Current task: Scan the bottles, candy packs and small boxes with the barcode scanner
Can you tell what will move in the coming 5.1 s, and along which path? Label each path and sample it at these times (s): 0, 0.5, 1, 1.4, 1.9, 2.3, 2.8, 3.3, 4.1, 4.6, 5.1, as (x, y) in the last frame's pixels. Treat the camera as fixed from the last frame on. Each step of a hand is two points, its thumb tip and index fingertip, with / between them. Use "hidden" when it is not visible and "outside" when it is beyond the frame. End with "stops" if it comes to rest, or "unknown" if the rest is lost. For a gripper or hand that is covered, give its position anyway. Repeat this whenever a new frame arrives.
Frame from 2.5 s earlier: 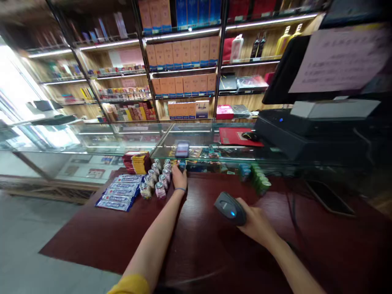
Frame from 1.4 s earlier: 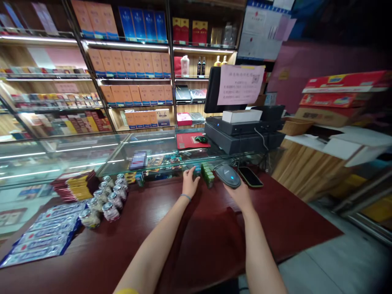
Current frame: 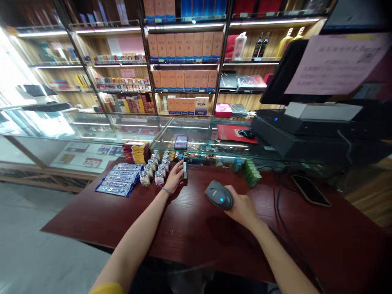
gray barcode scanner: (219, 195) (216, 201) (220, 196) (221, 196) (223, 195) (248, 183) (284, 180) (282, 180) (221, 199) (216, 204) (220, 199)
small blue box: (185, 170) (185, 171) (179, 165) (180, 161) stops
small blue box: (236, 166) (236, 166) (236, 166) (236, 166) (236, 166) (236, 166) (236, 166) (238, 165) (185, 174) (183, 172) (179, 166)
left hand: (185, 170)/(184, 161) (185, 170)/(184, 161) (180, 168)/(179, 163) (182, 165)/(181, 159) (183, 165)/(180, 155) (192, 163)/(189, 156) (233, 167)/(233, 157) (241, 169)/(241, 164) (184, 170)/(181, 165) (182, 170)/(180, 164) (180, 169)/(177, 162)
right hand: (225, 204)/(222, 192) (224, 209)/(218, 196) (227, 205)/(222, 193) (229, 205)/(223, 193) (229, 203)/(225, 191) (247, 191)/(250, 183) (278, 186)/(283, 179) (277, 188)/(283, 178) (230, 208)/(224, 191) (226, 212)/(220, 201) (228, 208)/(223, 195)

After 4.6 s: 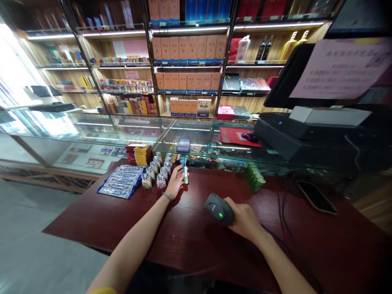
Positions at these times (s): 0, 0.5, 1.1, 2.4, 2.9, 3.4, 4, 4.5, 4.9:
gray barcode scanner: (219, 209) (223, 204) (224, 205) (291, 185) (287, 186) (254, 188) (217, 211) (220, 207) (220, 207)
small blue box: (186, 175) (181, 168) stops
small blue box: hidden hidden hidden (242, 166) (241, 167) (206, 177) (182, 177) (179, 173) (180, 170)
left hand: (185, 173)/(183, 166) (183, 172)/(179, 165) (183, 168)/(181, 161) (240, 171)/(242, 161) (243, 171)/(243, 165) (205, 176)/(202, 166) (180, 176)/(179, 168) (181, 177)/(177, 170) (181, 174)/(180, 166)
right hand: (229, 218)/(223, 206) (231, 214)/(226, 200) (233, 213)/(227, 200) (283, 192)/(289, 184) (280, 193)/(286, 184) (251, 197)/(254, 186) (226, 221)/(220, 210) (228, 217)/(223, 204) (229, 217)/(224, 204)

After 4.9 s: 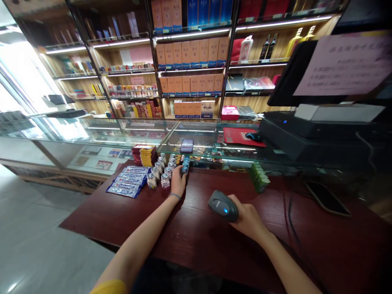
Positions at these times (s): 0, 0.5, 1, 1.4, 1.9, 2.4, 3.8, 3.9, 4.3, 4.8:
gray barcode scanner: (223, 206) (225, 206) (280, 184) (319, 189) (327, 190) (289, 187) (236, 198) (236, 198) (239, 197) (242, 198)
small green box: (263, 183) (263, 183) (263, 183) (263, 183) (263, 183) (215, 174) (201, 172) (200, 169) (201, 164) (198, 161)
left hand: (185, 174)/(183, 166) (186, 174)/(183, 164) (219, 177)/(219, 167) (259, 187)/(262, 174) (263, 188)/(267, 182) (215, 172)/(211, 163) (205, 173)/(198, 165) (205, 171)/(198, 164) (203, 166)/(200, 160) (202, 162)/(198, 158)
right hand: (232, 216)/(226, 203) (233, 215)/(227, 202) (273, 193)/(277, 185) (304, 194)/(310, 202) (310, 194)/(317, 205) (278, 194)/(282, 188) (241, 206)/(240, 197) (241, 206)/(240, 197) (243, 205)/(242, 197) (247, 207)/(244, 196)

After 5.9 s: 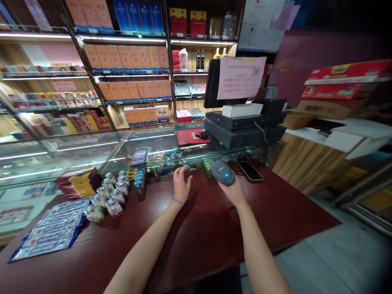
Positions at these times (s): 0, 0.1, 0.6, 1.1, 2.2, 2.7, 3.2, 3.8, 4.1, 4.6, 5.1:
gray barcode scanner: (223, 172) (231, 169) (237, 169) hidden (185, 204) (191, 196) (192, 196) (196, 194) (207, 180) (233, 169) (236, 169)
small green box: (208, 171) (208, 171) (209, 173) (190, 176) (155, 187) (154, 179) (155, 172) stops
left hand: (190, 176)/(186, 166) (202, 177)/(200, 166) (210, 178)/(211, 171) (188, 175)/(185, 170) (152, 184)/(151, 178) (158, 181)/(154, 176) (158, 174)/(153, 171) (159, 173)/(151, 167) (173, 174)/(169, 166) (210, 175)/(207, 164) (207, 173)/(206, 166)
right hand: (219, 180)/(222, 171) (225, 177)/(228, 173) (230, 175)/(233, 178) unknown

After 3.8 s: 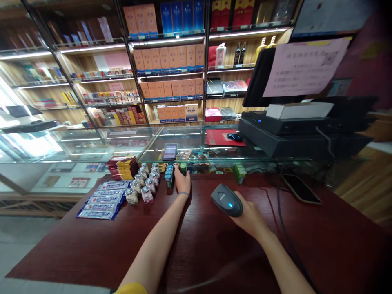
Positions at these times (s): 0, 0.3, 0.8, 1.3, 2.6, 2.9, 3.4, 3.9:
gray barcode scanner: (227, 201) (244, 188) (280, 182) (285, 183) (215, 209) (218, 205) (221, 204) (222, 203)
small green box: (241, 176) (241, 176) (241, 176) (238, 177) (183, 181) (181, 178) (182, 172) (182, 171)
left hand: (188, 170)/(180, 163) (202, 174)/(199, 165) (243, 183)/(241, 170) (241, 180)/(240, 172) (181, 181)/(178, 173) (184, 181)/(181, 173) (184, 176)/(181, 167) (184, 176)/(180, 166)
right hand: (230, 209)/(228, 198) (242, 196)/(245, 191) (275, 188)/(280, 187) (280, 190)/(281, 190) (224, 215)/(218, 204) (226, 211)/(222, 203) (227, 210)/(223, 202) (229, 211)/(224, 202)

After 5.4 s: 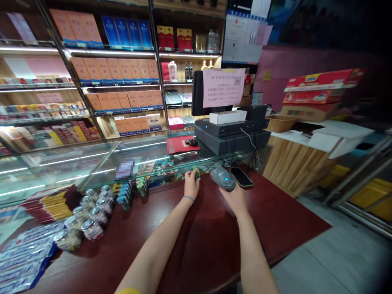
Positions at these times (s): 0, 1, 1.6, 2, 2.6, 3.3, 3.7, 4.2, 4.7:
gray barcode scanner: (223, 178) (186, 200) (174, 218) (177, 213) (177, 214) (179, 210) (190, 195) (220, 179) (219, 180)
small green box: (197, 174) (141, 202) (139, 202) (140, 195) (140, 191) stops
left hand: (198, 179)/(198, 170) (139, 200)/(139, 191) (136, 200)/(136, 192) (142, 200)/(139, 193) (144, 197)/(137, 186) (147, 196)/(134, 184) (158, 192)/(151, 180) (196, 178)/(193, 168) (196, 177)/(194, 172)
right hand: (221, 186)/(224, 178) (189, 209)/(188, 198) (183, 224)/(177, 215) (184, 218)/(180, 211) (185, 219)/(179, 211) (186, 216)/(182, 208) (193, 203)/(193, 195) (218, 187)/(221, 179) (218, 187)/(221, 180)

